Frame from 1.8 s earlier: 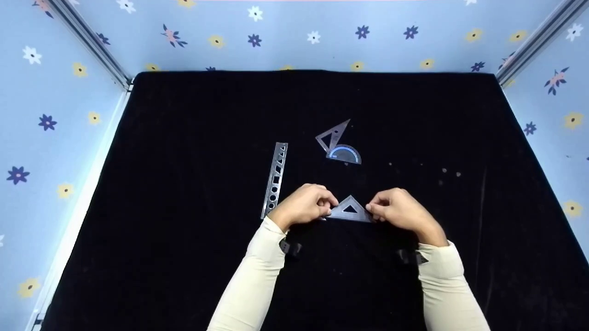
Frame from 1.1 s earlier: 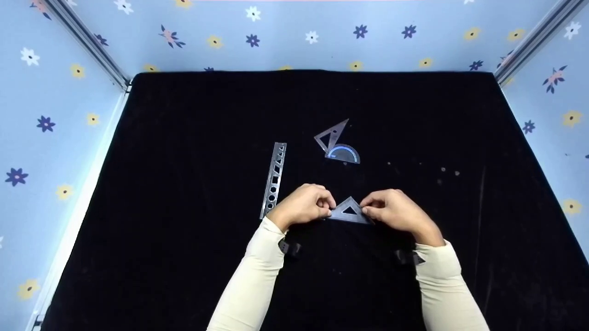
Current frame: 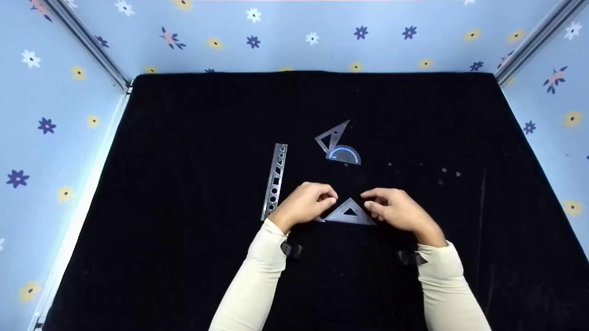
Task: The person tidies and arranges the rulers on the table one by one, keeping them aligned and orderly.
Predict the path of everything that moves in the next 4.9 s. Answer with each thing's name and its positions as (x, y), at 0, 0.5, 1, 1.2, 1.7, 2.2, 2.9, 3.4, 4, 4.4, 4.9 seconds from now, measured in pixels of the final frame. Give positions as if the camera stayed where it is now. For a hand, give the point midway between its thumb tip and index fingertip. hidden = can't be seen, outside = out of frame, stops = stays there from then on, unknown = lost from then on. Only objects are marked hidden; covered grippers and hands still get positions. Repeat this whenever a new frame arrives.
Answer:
left hand: (330, 196) (325, 188) (321, 185) (321, 185) (321, 184) (320, 186) (312, 170) (312, 156) (308, 142) stops
right hand: (356, 197) (357, 193) (356, 184) (356, 180) (356, 162) (353, 148) (353, 136) (353, 128) (350, 120) (347, 120) (345, 119)

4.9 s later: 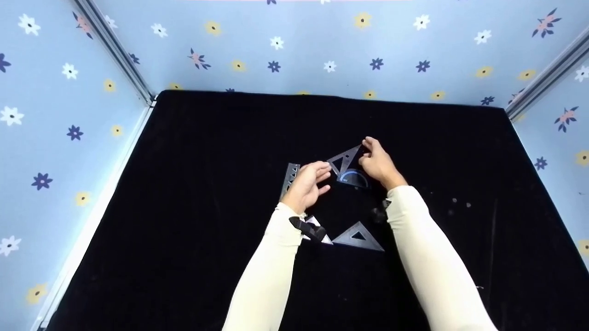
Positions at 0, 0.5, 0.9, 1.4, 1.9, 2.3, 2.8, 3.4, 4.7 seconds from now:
right hand: (358, 144) (357, 144) (358, 145) (357, 146) (356, 147) (356, 148) (358, 148) (362, 149) (370, 155)

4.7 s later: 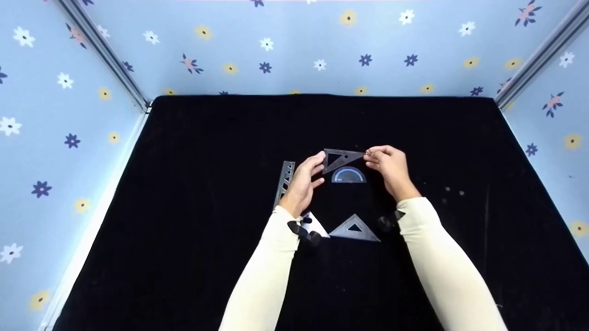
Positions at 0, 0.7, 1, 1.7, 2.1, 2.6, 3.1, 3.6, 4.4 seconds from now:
narrow purple-gray set square: (341, 159) (345, 161) (350, 163) (357, 170) (362, 176) (370, 185) (378, 194) (387, 199) (392, 210)
left hand: (316, 152) (323, 154) (329, 158) (338, 163) (341, 170) (347, 179) (355, 189) (362, 195) (369, 205)
right hand: (363, 149) (368, 155) (372, 158) (381, 167) (388, 173) (395, 181) (402, 187) (410, 191) (416, 199)

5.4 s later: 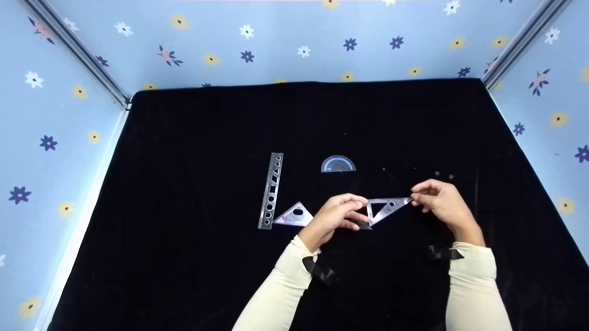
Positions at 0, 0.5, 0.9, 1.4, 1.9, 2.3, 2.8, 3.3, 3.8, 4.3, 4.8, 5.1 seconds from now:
left hand: (358, 200) (358, 200) (358, 200) (359, 200) (358, 201) (354, 197) (339, 185) (337, 184) (344, 190) (343, 193) (340, 191) (339, 189)

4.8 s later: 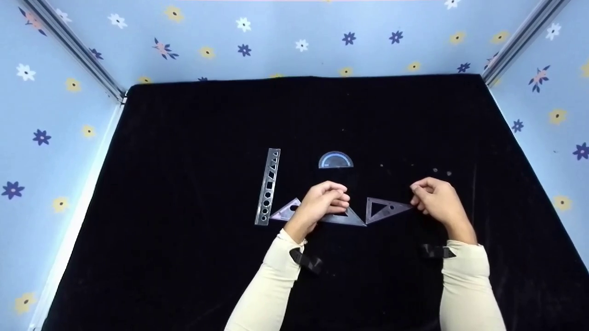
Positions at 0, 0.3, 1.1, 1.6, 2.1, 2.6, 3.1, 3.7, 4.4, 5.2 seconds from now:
left hand: (338, 188) (336, 186) (321, 174) (313, 169) (310, 166) (307, 163) (308, 162) (310, 164) stops
right hand: (404, 183) (403, 182) (384, 174) (366, 167) (352, 161) (349, 161) stops

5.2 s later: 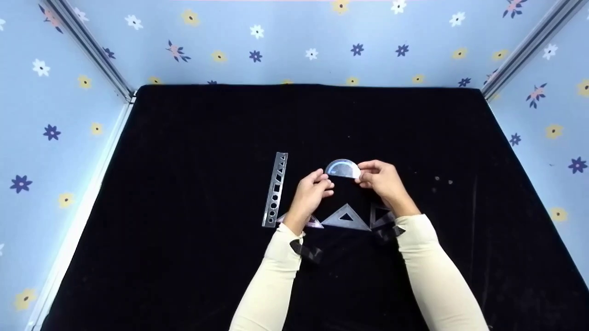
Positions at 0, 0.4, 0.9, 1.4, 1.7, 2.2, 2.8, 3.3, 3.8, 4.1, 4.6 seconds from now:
blue semicircular protractor: (342, 169) (342, 169) (346, 170) (352, 174) (357, 178) (367, 186) (378, 196) (378, 194) (378, 191) (384, 189) (396, 190)
left hand: (318, 171) (320, 171) (325, 171) (329, 175) (334, 178) (346, 184) (357, 195) (355, 192) (354, 189) (360, 191) (372, 198)
right hand: (352, 168) (352, 168) (356, 168) (363, 173) (368, 175) (378, 184) (389, 193) (388, 193) (389, 191) (395, 188) (407, 186)

